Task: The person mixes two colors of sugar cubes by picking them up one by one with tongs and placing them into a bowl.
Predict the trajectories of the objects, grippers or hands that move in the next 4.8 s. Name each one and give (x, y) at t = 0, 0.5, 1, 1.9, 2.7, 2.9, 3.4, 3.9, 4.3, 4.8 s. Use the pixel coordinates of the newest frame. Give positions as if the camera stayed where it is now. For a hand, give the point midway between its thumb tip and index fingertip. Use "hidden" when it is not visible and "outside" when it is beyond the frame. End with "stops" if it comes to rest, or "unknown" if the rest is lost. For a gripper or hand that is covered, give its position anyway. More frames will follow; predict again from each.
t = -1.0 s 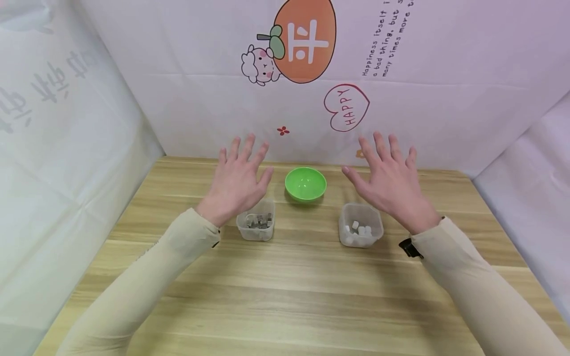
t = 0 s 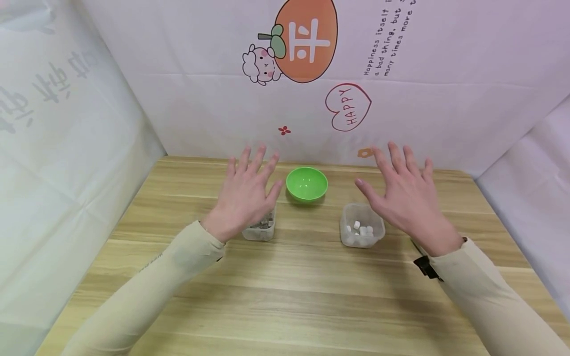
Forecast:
left hand: (286, 167) (292, 175) (302, 184) (317, 197) (339, 213) (342, 215) (347, 222) (352, 225) (354, 223) (359, 224)

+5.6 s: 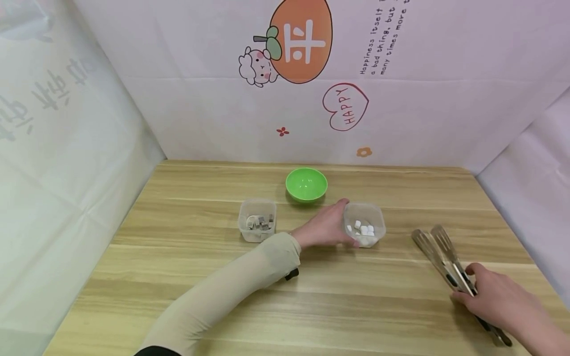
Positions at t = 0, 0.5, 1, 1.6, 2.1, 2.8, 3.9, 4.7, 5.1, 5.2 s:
metal tongs with dark blue grips: (459, 280) (459, 279) (457, 278) (456, 280) (458, 268) (466, 236) (466, 218) (450, 219) (449, 216) (449, 214)
clear plastic tub of white sugar cubes: (363, 225) (363, 225) (361, 226) (357, 227) (354, 228) stops
left hand: (361, 225) (360, 226) (357, 227) (352, 229) (350, 228) stops
right hand: (466, 286) (467, 287) (466, 287) (467, 296) (480, 279) (492, 229) (492, 197) (453, 214) (446, 213) (448, 214)

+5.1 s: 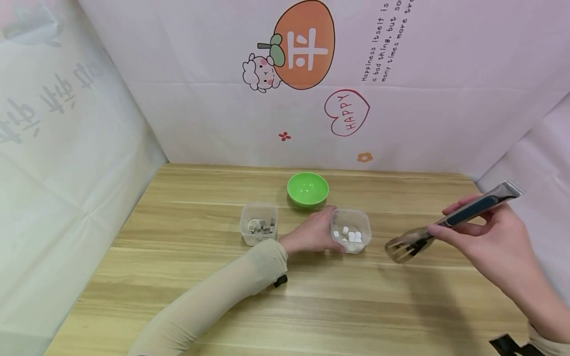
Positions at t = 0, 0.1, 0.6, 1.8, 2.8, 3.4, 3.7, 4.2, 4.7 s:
metal tongs with dark blue grips: (452, 221) (452, 219) (445, 216) (400, 199) (380, 200) (371, 201) (367, 202) (361, 204) (359, 203)
clear plastic tub of white sugar cubes: (351, 231) (351, 231) (351, 231) (343, 232) (341, 231) (339, 232) stops
white sugar cube: (346, 230) (346, 230) (346, 230) (346, 230) (346, 230) (346, 230) (346, 230) (346, 230) (326, 231)
left hand: (348, 231) (348, 232) (348, 231) (341, 231) (338, 230) (339, 230) (338, 231) stops
right hand: (447, 218) (449, 219) (437, 218) (399, 201) (380, 202) (373, 202) (369, 204) (364, 204) (363, 202)

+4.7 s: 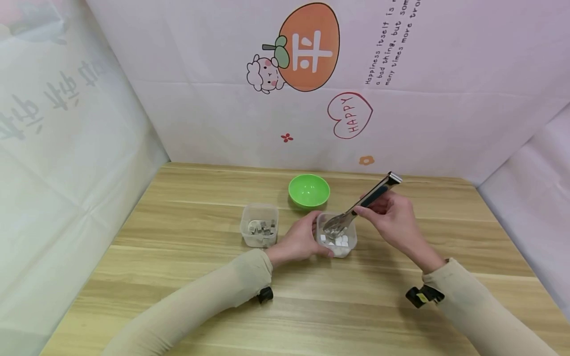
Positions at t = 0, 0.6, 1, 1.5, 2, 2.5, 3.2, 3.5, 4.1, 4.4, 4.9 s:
metal tongs with dark blue grips: (361, 206) (371, 198) (378, 183) (354, 165) (342, 167) (348, 164) (374, 185) (364, 197) (350, 200) stops
white sugar cube: (330, 233) (334, 227) (333, 210) hidden hidden hidden (304, 196) stops
right hand: (365, 205) (375, 199) (380, 182) (356, 162) (345, 164) (351, 161) (376, 186) (366, 199) (351, 205) stops

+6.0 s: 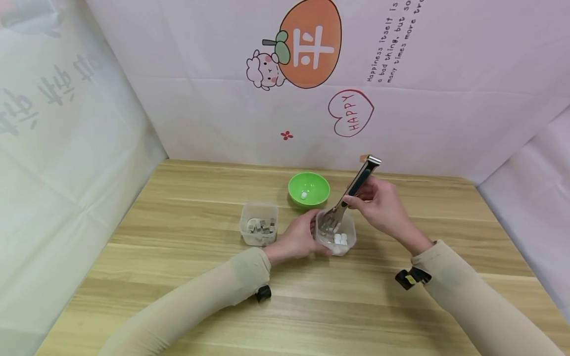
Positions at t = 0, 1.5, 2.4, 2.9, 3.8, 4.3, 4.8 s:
metal tongs with dark blue grips: (350, 194) (371, 185) (354, 161) (347, 161) (371, 191) (360, 200) (354, 202)
white sugar cube: (325, 228) (332, 218) (320, 191) (304, 199) stops
right hand: (352, 196) (375, 184) (357, 158) (352, 157) (373, 195) (363, 201) (357, 201)

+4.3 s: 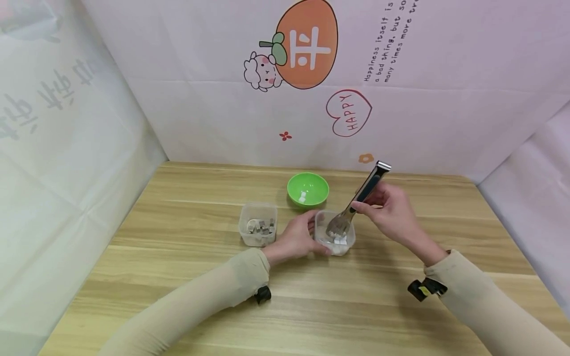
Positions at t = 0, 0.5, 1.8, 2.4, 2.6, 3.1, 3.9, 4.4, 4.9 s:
metal tongs with dark blue grips: (358, 200) (352, 201) (358, 199) (374, 172) (367, 166) (347, 160) (355, 160) (377, 162) (374, 182)
white sugar cube: (337, 236) (337, 236) (333, 233) (334, 207) (329, 199) (315, 191) (309, 197) stops
right hand: (361, 201) (355, 200) (361, 197) (376, 170) (371, 163) (350, 157) (357, 156) (376, 161) (374, 183)

